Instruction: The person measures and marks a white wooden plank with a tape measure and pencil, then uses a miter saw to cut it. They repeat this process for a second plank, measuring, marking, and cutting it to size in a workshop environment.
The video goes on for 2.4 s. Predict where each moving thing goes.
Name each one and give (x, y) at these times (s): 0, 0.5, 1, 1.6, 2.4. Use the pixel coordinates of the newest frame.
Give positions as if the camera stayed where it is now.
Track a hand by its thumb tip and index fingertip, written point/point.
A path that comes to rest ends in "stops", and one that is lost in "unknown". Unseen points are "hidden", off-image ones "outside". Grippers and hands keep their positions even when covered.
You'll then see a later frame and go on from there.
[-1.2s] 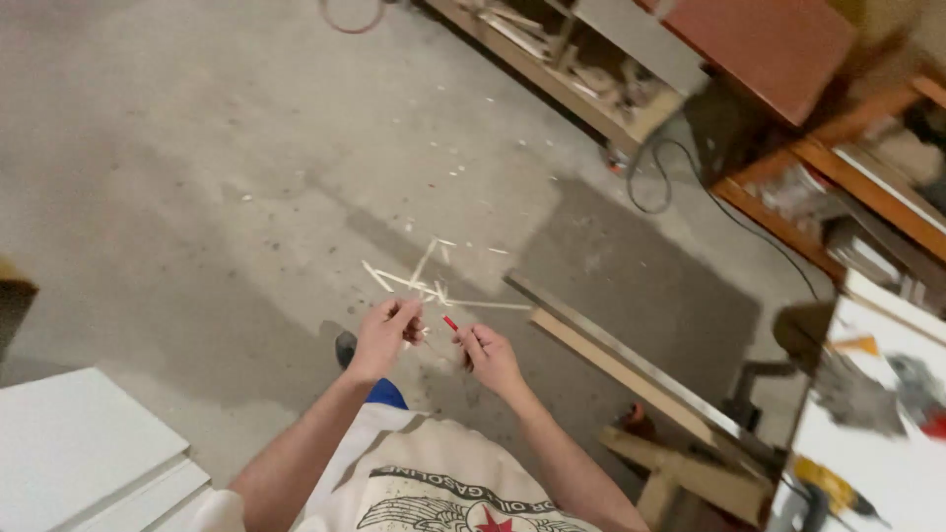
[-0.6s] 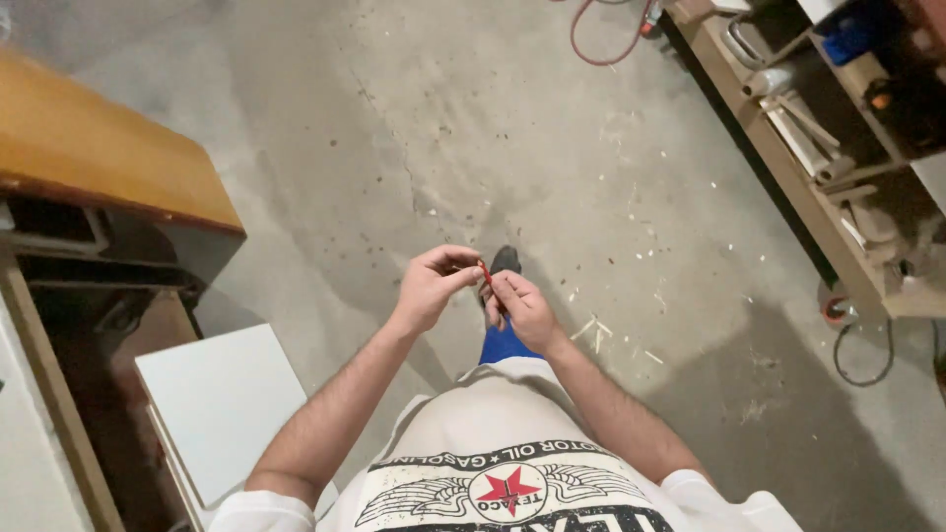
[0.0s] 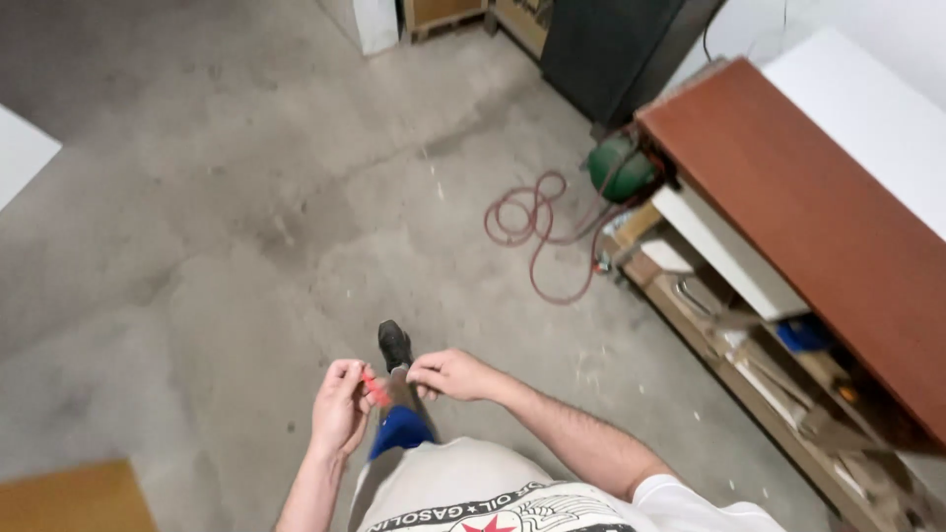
small red pencil-like tool: (375, 389) (370, 40) hidden hidden hidden
left hand: (356, 364)/(360, 370) (386, 41)/(386, 50) outside outside outside
right hand: (410, 376)/(412, 389) (464, 103)/(462, 114) outside outside outside

